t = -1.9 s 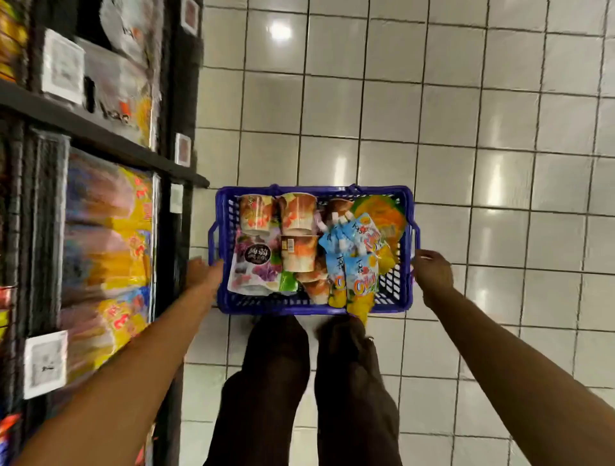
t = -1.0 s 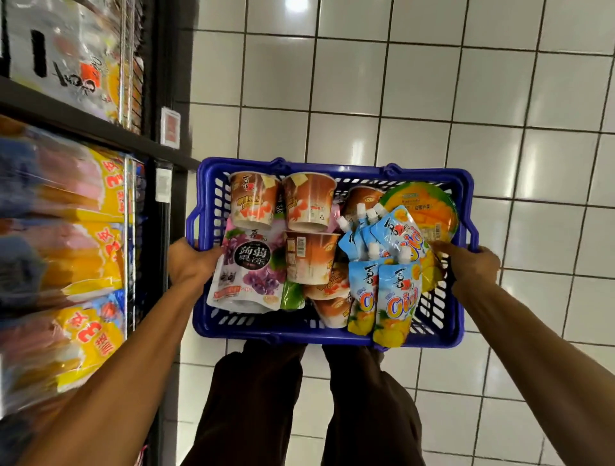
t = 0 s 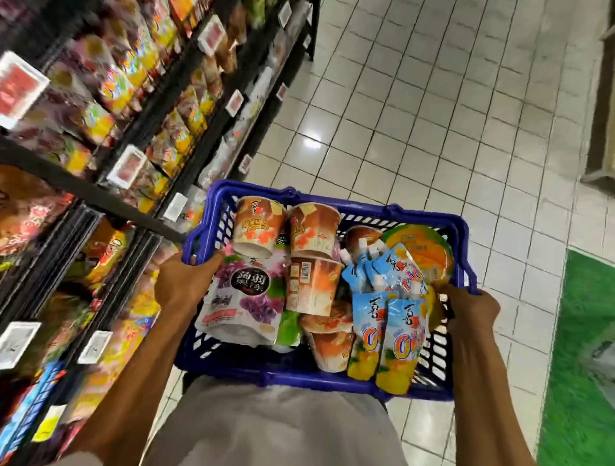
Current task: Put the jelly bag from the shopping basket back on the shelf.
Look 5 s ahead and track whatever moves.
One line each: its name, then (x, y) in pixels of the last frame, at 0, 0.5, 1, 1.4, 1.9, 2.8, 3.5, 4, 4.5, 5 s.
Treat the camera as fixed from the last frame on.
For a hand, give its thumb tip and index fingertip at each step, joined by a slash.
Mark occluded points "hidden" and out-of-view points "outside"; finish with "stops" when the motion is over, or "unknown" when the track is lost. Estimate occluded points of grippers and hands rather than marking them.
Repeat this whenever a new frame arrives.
blue shopping basket: (325, 291) (340, 120) (313, 76) (279, 140) (260, 167) (256, 144) stops
blue and yellow jelly pouch: (367, 334) (367, 334) (367, 334) (367, 334) (367, 334) (287, 184) (242, 101) outside hidden hidden
blue and yellow jelly pouch: (403, 344) (403, 344) (403, 344) (403, 344) (403, 344) (301, 184) (267, 131) outside hidden hidden
left hand: (222, 246)/(207, 264) (229, 186)/(225, 216) (239, 219)/(260, 230) (244, 244)/(260, 248) (240, 252)/(253, 255) (291, 185)/(286, 195) (243, 140)/(244, 142) outside unknown
right hand: (432, 287)/(447, 288) (407, 136)/(415, 135) (348, 93)/(353, 87) (316, 136)/(318, 134) (291, 157)/(292, 156) (303, 188)/(304, 182) (270, 118)/(265, 123) outside unknown

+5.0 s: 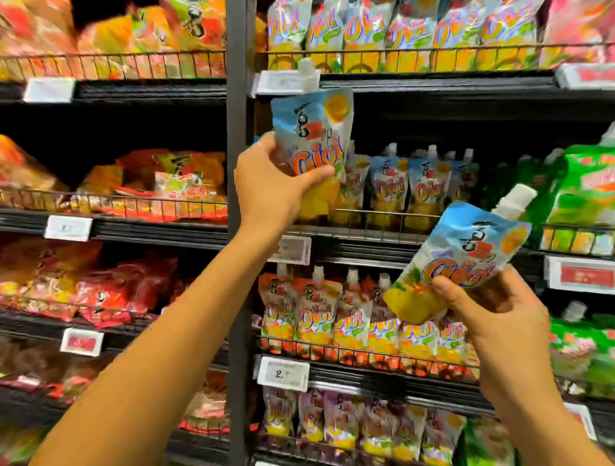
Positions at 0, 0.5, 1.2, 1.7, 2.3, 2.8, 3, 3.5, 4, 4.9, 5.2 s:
blue and yellow jelly pouch: (313, 152) (303, 166) (296, 179) stops
blue and yellow jelly pouch: (455, 261) (458, 211) (349, 168) (333, 184) (333, 176) stops
blue and yellow jelly pouch: hidden hidden hidden hidden hidden hidden hidden outside outside outside (355, 402)
blue and yellow jelly pouch: outside outside outside outside outside outside outside outside outside outside (463, 411)
left hand: (334, 168)/(303, 146) (317, 176)/(287, 166) (292, 196)/(278, 178) (294, 215)/(299, 210) (340, 356)/(344, 354) outside unknown
right hand: (444, 282)/(456, 256) (439, 232)/(448, 208) (340, 172)/(359, 163) (338, 186)/(350, 195) (399, 366)/(391, 356) outside outside outside outside outside (465, 438)/(453, 415)

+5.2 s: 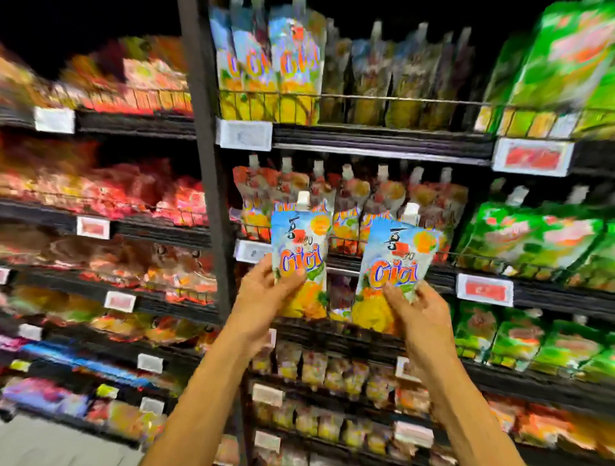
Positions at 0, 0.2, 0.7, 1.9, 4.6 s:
blue and yellow jelly pouch: (301, 262) (287, 208) (287, 155) (341, 66) hidden
blue and yellow jelly pouch: (394, 275) (397, 206) (399, 22) hidden hidden
left hand: (303, 274)/(300, 257) (286, 217)/(282, 201) (284, 154)/(281, 142) (341, 58)/(336, 50) outside
right hand: (383, 287)/(382, 275) (387, 220)/(389, 205) (395, 61)/(408, 3) (348, 50)/(352, 38) outside

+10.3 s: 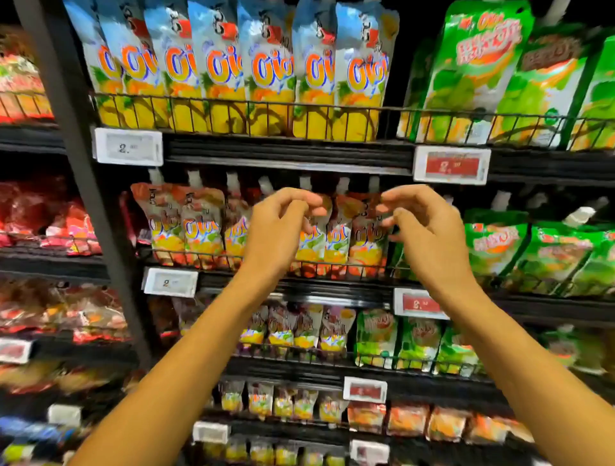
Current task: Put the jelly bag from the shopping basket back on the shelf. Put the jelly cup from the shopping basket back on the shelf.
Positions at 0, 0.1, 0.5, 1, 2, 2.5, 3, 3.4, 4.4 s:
left hand: (299, 205)/(319, 204) (292, 261)/(308, 264) outside outside outside outside outside outside outside
right hand: (400, 215)/(381, 198) (393, 277)/(377, 269) outside outside outside outside unknown

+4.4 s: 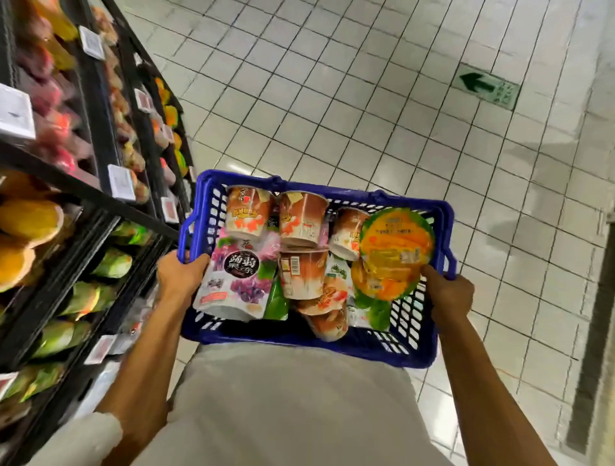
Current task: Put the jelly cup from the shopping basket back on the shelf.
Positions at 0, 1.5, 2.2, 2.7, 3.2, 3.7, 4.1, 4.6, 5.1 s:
blue shopping basket: (317, 267) (247, 69) (240, 137) (241, 157) (242, 159) (242, 159) (242, 159) (242, 159) hidden
orange jelly cup: (303, 274) (303, 274) (303, 274) (303, 274) (303, 274) (234, 155) (208, 135) (123, 20) outside
orange jelly cup: (327, 318) (327, 318) (327, 318) (327, 318) (327, 318) (246, 141) (214, 107) outside outside
left hand: (206, 257)/(201, 260) (224, 124)/(230, 137) (241, 175)/(244, 178) (246, 192)/(250, 195) (231, 174)/(235, 187) (229, 144)/(233, 162) (211, 128)/(206, 139) (131, 12)/(118, 35) outside
right hand: (423, 265)/(430, 278) outside (217, 90)/(223, 84) (220, 117)/(223, 112) (225, 120)/(217, 115) (252, 144)/(243, 143) (215, 108)/(208, 109) outside outside

